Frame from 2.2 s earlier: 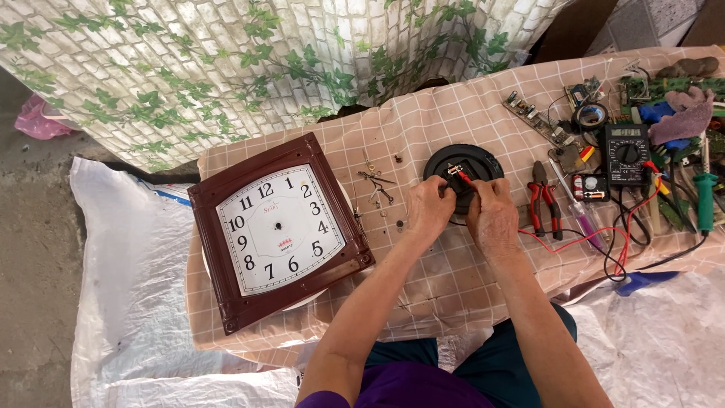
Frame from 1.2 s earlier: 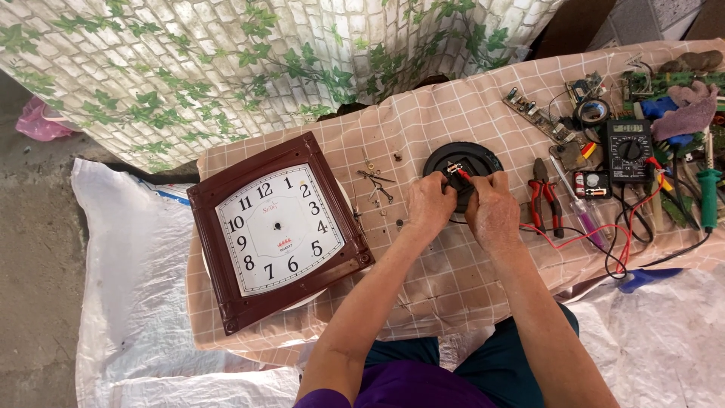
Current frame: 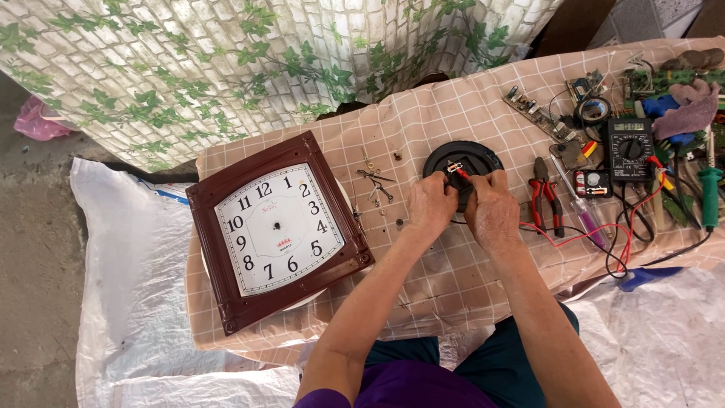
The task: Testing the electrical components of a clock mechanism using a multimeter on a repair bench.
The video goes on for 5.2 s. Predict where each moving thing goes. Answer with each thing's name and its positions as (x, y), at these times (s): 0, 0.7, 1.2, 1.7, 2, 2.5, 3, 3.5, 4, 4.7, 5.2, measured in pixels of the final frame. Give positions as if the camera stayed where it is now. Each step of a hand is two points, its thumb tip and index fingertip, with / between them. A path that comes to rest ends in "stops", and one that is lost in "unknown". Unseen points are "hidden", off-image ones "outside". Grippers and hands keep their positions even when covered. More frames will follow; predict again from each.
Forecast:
red multimeter probe: (466, 176) (468, 175) (466, 175) (465, 176) (468, 177) (468, 179) (468, 179) (468, 178) (466, 178) (513, 188) (525, 213)
black multimeter probe: (446, 184) (445, 183) (447, 182) (446, 183) (442, 182) (443, 181) (441, 182) (440, 181) (441, 184) (456, 208) (461, 228)
left hand: (449, 188)/(446, 185) (447, 187)/(444, 184) (449, 188)/(445, 185) (447, 187)/(444, 186) (443, 186)/(442, 182) (442, 187)/(441, 185) (443, 187)/(442, 186) (443, 186)/(441, 183) (443, 188)/(442, 185) (458, 229)/(449, 196) (460, 245)/(455, 216)
right hand: (480, 193)/(470, 183) (480, 191)/(473, 180) (480, 191)/(471, 182) (480, 193)/(472, 182) (481, 194)/(475, 183) (481, 195)/(473, 184) (481, 195)/(472, 184) (481, 197)/(473, 186) (478, 197)/(471, 186) (522, 201)/(523, 182) (529, 223)/(536, 208)

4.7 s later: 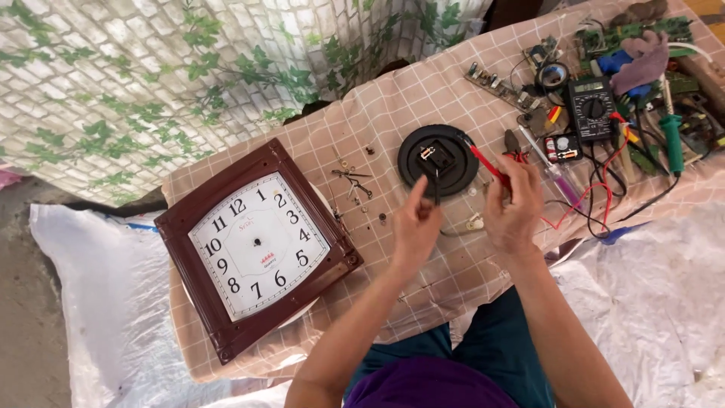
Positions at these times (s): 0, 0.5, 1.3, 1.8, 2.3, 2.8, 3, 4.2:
red multimeter probe: (488, 164) (504, 187) (489, 195) stops
black multimeter probe: (436, 193) (444, 212) stops
left hand: (441, 214)/(427, 181) (446, 229)/(437, 200) stops
right hand: (499, 176)/(497, 156) (510, 196)/(514, 180) (496, 208)/(503, 189) (491, 205)/(497, 189) (489, 205)/(495, 190) (491, 207)/(495, 189) stops

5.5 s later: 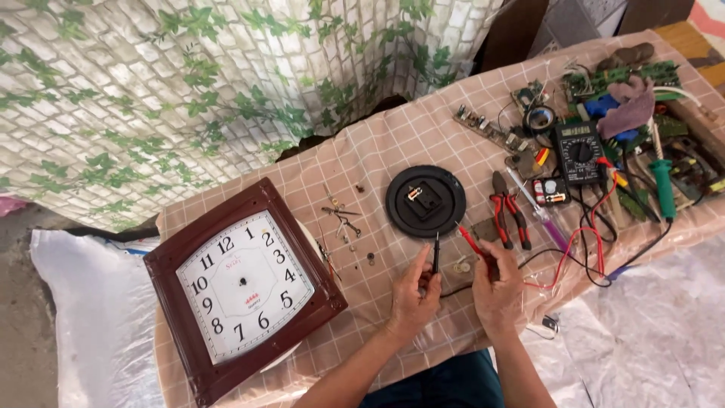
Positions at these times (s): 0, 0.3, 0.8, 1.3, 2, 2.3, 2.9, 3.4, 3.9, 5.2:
red multimeter probe: (473, 244) (468, 240) (446, 209) (430, 201) stops
black multimeter probe: (436, 256) (422, 237) (412, 212) (413, 212) (412, 215) (411, 215) (410, 213) (408, 212) (409, 208) (405, 204)
left hand: (437, 273)/(427, 245) (427, 257)/(414, 229) (414, 232)/(408, 206) (415, 232)/(410, 206) (415, 231)/(410, 206) (413, 232)/(409, 206) (413, 227)/(410, 202) (413, 223)/(411, 203) (410, 216)/(410, 200) (407, 214)/(412, 199)
right hand: (484, 258)/(482, 240) (481, 258)/(478, 242) (462, 225)/(455, 216) (443, 216)/(435, 208) stops

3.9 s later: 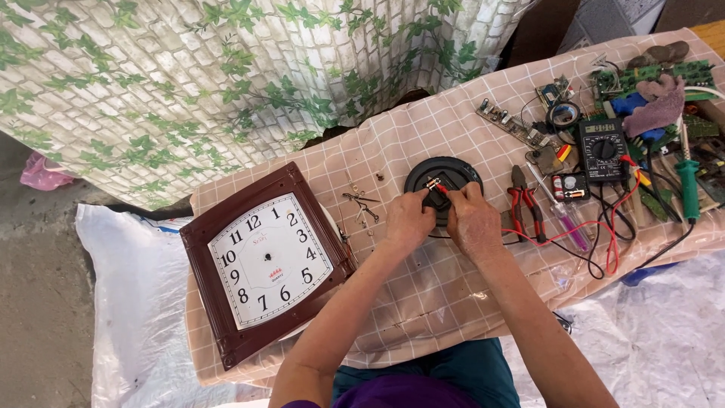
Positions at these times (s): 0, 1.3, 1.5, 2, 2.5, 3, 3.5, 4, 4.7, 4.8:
red multimeter probe: (443, 190) (443, 189) (442, 189) (442, 189) (442, 190) (441, 190) (477, 184) (479, 196) (470, 194) (466, 192)
black multimeter probe: (426, 198) (422, 193) (422, 194) (424, 192) (425, 192) (425, 193) (400, 188) (409, 179) (435, 192) (437, 192)
left hand: (427, 206)/(427, 191) (424, 202)/(429, 189) (425, 203)/(430, 189) (423, 197)/(425, 188) (424, 197)/(421, 197) (423, 200)/(425, 193) (401, 204)/(395, 179) (408, 194)/(405, 177) (433, 196)/(438, 179) (433, 199)/(438, 183)
right hand: (457, 207)/(449, 197) (457, 204)/(449, 196) (456, 205)/(449, 196) (456, 205)/(448, 197) (454, 207)/(447, 197) (453, 206)/(448, 197) (487, 196)/(484, 184) (489, 207)/(485, 197) (482, 207)/(478, 196) (478, 206)/(473, 196)

